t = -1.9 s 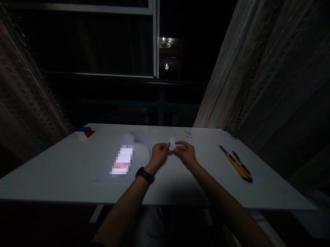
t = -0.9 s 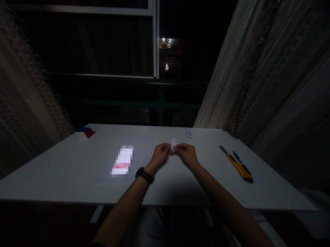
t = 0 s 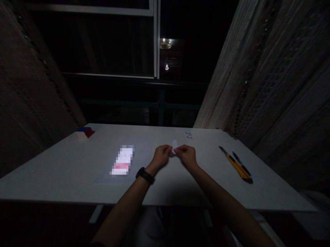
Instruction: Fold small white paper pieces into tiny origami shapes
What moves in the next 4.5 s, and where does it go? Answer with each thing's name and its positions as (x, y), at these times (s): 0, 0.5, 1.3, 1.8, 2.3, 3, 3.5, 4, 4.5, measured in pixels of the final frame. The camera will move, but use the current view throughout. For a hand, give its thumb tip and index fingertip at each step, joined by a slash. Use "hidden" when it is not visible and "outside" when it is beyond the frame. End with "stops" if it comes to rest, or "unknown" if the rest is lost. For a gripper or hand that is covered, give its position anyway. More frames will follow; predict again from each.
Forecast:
right hand: (174, 149)/(176, 151) (175, 148)/(176, 150) (175, 148)/(176, 149) (175, 151)/(177, 145) (175, 149)/(182, 146) (172, 153)/(179, 147) (174, 150)/(181, 146) (173, 153)/(181, 148) (176, 150)/(186, 149)

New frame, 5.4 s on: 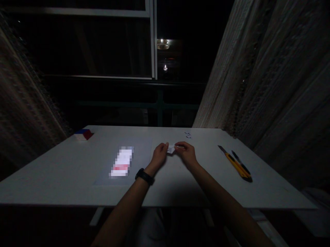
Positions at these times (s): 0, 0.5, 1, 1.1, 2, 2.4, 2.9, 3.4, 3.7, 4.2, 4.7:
right hand: (175, 147)/(176, 145) (172, 151)/(170, 149) (172, 153)/(171, 151) (172, 153)/(172, 152) (173, 153)/(170, 153) (173, 153)/(170, 153) (172, 153)/(171, 151) (176, 147)/(174, 147) (174, 149)/(172, 151) stops

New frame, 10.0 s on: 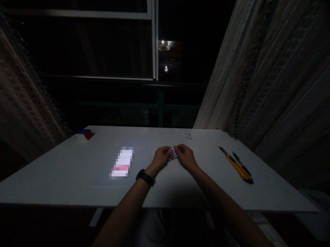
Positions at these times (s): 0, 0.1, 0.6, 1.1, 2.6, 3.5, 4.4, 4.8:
small folded white paper: (173, 152) (173, 152) (172, 152) (173, 152) (174, 160) (174, 152) stops
right hand: (175, 148)/(175, 150) (175, 148)/(175, 151) (174, 148)/(175, 151) (174, 148)/(174, 150) (176, 160)/(177, 157) (173, 149)/(175, 148) (175, 147)/(173, 153) (175, 147)/(172, 152)

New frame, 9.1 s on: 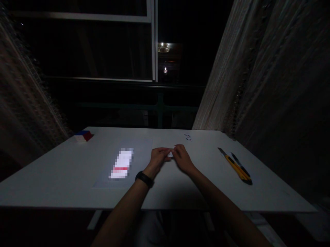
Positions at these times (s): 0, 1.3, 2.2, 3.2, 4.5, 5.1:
right hand: (173, 151)/(172, 153) (174, 148)/(171, 154) (173, 149)/(172, 156) (173, 150)/(173, 157) (171, 156)/(175, 158) (169, 158)/(174, 159)

